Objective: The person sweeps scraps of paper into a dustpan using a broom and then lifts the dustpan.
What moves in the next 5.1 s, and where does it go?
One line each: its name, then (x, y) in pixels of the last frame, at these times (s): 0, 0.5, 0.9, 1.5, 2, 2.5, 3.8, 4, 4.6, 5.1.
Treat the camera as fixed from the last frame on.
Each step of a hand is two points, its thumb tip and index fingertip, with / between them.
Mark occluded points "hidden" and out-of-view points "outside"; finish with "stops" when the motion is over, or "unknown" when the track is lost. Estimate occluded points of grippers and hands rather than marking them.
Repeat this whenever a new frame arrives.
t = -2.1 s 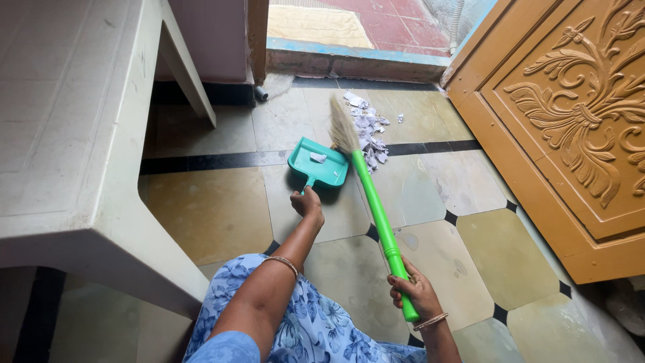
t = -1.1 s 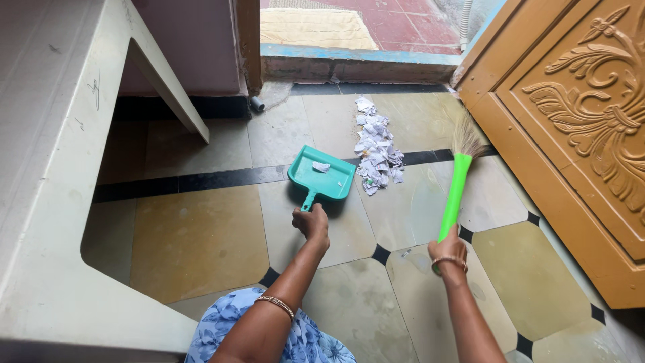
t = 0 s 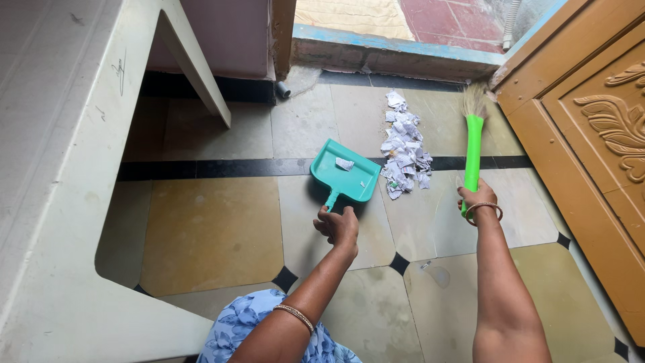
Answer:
green-handled grass broom: (473, 153) (468, 208) (449, 172) (386, 192) (382, 215) (432, 298) (466, 247) (452, 254) (432, 247) (433, 227)
teal plastic dustpan: (345, 173) (343, 173) (345, 174) (342, 172) (345, 174) (345, 179) (349, 181) (349, 182) (350, 181) (346, 186)
pile of white paper scraps: (405, 147) (405, 147) (405, 147) (405, 147) (405, 147) (405, 147) (384, 131) (391, 132) (403, 131) (385, 137)
left hand: (348, 209)/(322, 209) (351, 212)/(325, 210) (348, 212)/(326, 210) (346, 209)/(322, 208) (336, 199)/(321, 208) (328, 208)/(322, 203) (319, 208)/(303, 208) (322, 215)/(318, 215) (322, 212)/(312, 211) (316, 219)/(312, 218)
right hand: (459, 189)/(467, 181) (482, 315)/(503, 288) (442, 217)/(444, 211) (398, 276)/(418, 240) (385, 299)/(392, 272) outside (459, 339)/(471, 308) (452, 347)/(468, 317) (451, 354)/(458, 319) (441, 330)/(454, 293)

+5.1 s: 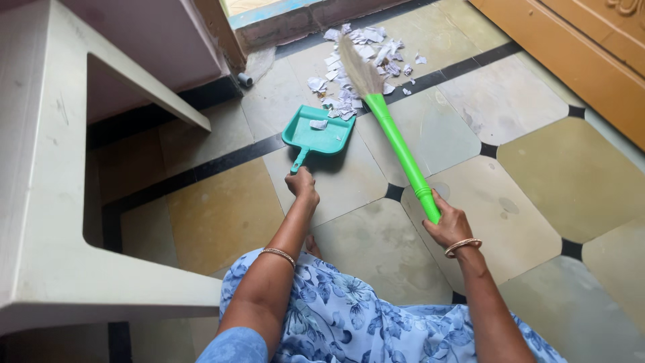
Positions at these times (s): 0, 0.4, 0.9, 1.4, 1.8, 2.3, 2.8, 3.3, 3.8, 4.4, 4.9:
green-handled grass broom: (393, 135) (397, 136) (438, 139) (419, 140) (410, 143) (396, 148) (410, 145) (440, 129) (395, 145) (444, 140) (391, 157)
pile of white paper scraps: (351, 75) (358, 65) (362, 61) (353, 64) (360, 65) (338, 72) (339, 75) (343, 67) stops
left hand: (301, 169)/(300, 170) (295, 165)/(296, 167) (290, 165)/(291, 166) (290, 164)/(291, 165) (289, 164)/(290, 163) (291, 163)/(289, 161) (291, 164)/(290, 163) (293, 166)/(293, 164) (294, 164)/(295, 164) (291, 158)/(293, 159) (278, 161)/(291, 163)
right hand: (426, 220)/(432, 186) (410, 222)/(418, 211) (436, 216)/(441, 203) (423, 214)/(431, 195) (424, 227)/(437, 191) (419, 228)/(425, 196) (427, 227)/(438, 191) (439, 211)/(449, 185) (416, 224)/(424, 189) (446, 219)/(462, 188) (421, 230)/(425, 195)

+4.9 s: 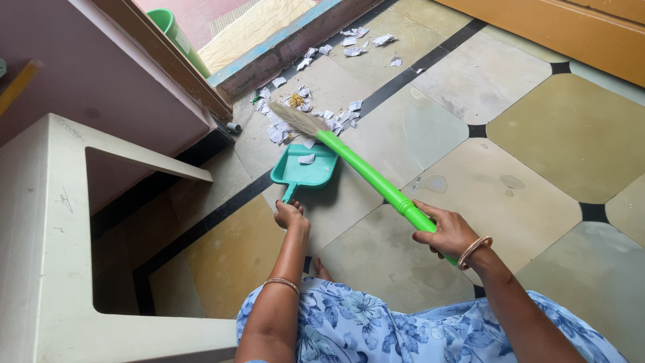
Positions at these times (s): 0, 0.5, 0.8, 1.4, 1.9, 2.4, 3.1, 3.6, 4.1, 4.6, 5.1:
green-handled grass broom: (369, 173) (408, 149) (370, 153) (409, 136) (379, 160) (434, 154) (369, 195) (410, 182) (381, 170) (359, 123) (332, 133)
teal plastic dustpan: (303, 167) (303, 167) (308, 169) (294, 150) (244, 170) (254, 205) (268, 206) (285, 186) (282, 185) (275, 184) (279, 180)
pile of white paper scraps: (310, 99) (325, 87) (314, 91) (321, 89) (319, 92) (325, 92) (319, 92) (325, 88) (295, 92) (289, 93) (320, 98)
left hand: (278, 201)/(290, 200) (274, 206)/(286, 203) (273, 208)/(285, 205) (266, 190)/(273, 192) (245, 206)/(248, 204) (236, 234)/(241, 230) (264, 235)/(267, 232) (272, 216)/(275, 214) (275, 214)/(283, 213) (270, 215)/(278, 219) (280, 211)/(289, 210)
right hand: (415, 237)/(413, 200) (435, 226)/(439, 194) (422, 233)/(420, 195) (437, 224)/(439, 211) (439, 244)/(449, 218) (468, 247)/(476, 223) (412, 266)/(414, 247) (433, 259)/(441, 239) (402, 245)/(408, 234) (363, 166)/(366, 168) (351, 179)/(356, 180)

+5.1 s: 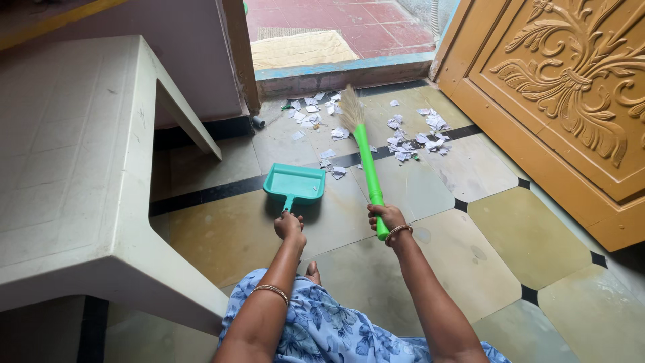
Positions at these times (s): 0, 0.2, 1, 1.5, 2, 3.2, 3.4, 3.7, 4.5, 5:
green-handled grass broom: (368, 163) (388, 179) (409, 201) (468, 194) (403, 188) (375, 198) (402, 199) (402, 201) (439, 206) (394, 205)
teal plastic dustpan: (294, 185) (297, 185) (311, 192) stops
pile of white paper scraps: (371, 133) (365, 130) (363, 133) (357, 135) (360, 133) (348, 131) (361, 129) (380, 129) (384, 131) (354, 131)
right hand: (368, 206)/(371, 209) (385, 226)/(387, 229) (421, 271)/(427, 254) (460, 255)/(469, 243) (413, 255)/(419, 233) (394, 263)/(401, 238) (406, 256)/(414, 234) (406, 264)/(416, 240) (431, 264)/(445, 242) (412, 274)/(418, 246)

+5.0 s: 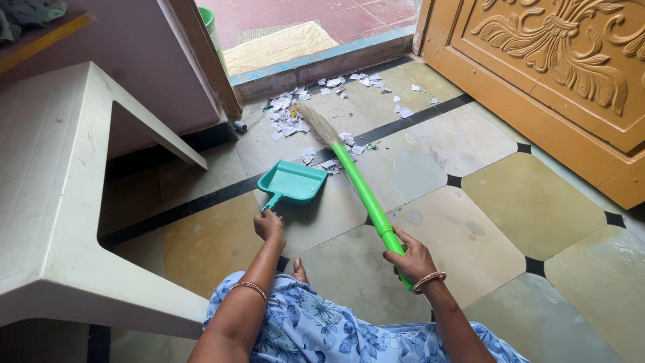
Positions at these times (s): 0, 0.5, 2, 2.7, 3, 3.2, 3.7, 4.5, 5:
green-handled grass broom: (363, 188) (403, 190) (297, 142) (314, 182) (376, 199) (395, 210) (368, 208) (383, 208) (438, 193)
teal plastic dustpan: (291, 183) (292, 183) (283, 182) (286, 185) (292, 187) (294, 187) (293, 199) stops
pile of white paper scraps: (310, 118) (313, 118) (263, 123) (302, 122) (328, 141) (337, 138) (347, 138) (311, 143) (299, 147)
left hand: (266, 208)/(271, 215) (268, 208)/(273, 215) (270, 204)/(261, 217) (271, 210)/(281, 215) (276, 212)/(280, 218) (277, 214)/(279, 219) (276, 218)/(270, 226) (279, 222)/(267, 225) (276, 226)/(268, 225)
right hand: (386, 256)/(393, 226) (407, 254)/(421, 227) (311, 188)/(323, 166) (332, 237)/(332, 228) (389, 271)/(389, 252) (409, 287)/(406, 272) (404, 287)/(415, 267) (421, 287)/(429, 264) (437, 272)/(447, 264)

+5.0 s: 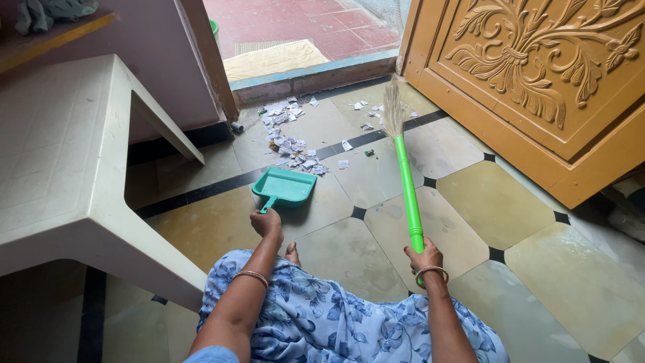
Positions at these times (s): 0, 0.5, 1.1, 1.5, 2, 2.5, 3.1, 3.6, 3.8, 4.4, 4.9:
green-handled grass broom: (407, 182) (347, 185) (394, 194) (347, 202) (413, 161) (327, 136) (343, 139) (310, 169) (331, 181) (310, 185) (313, 155)
teal plastic dustpan: (283, 187) (282, 188) (282, 187) (283, 186) (278, 183) (272, 181) stops
pile of white paper scraps: (290, 139) (292, 142) (303, 131) (290, 129) (280, 125) (264, 130) (266, 131) (250, 134) (254, 131) (310, 121) (290, 120)
right hand: (406, 248)/(415, 242) (389, 260)/(393, 242) (400, 256)/(408, 248) (378, 264)/(382, 246) (413, 223)/(422, 221) (358, 193)/(366, 171) (360, 192)/(369, 176) (355, 233)/(360, 206) (366, 242)/(373, 219) (339, 242)/(345, 218) (324, 191)/(325, 191)

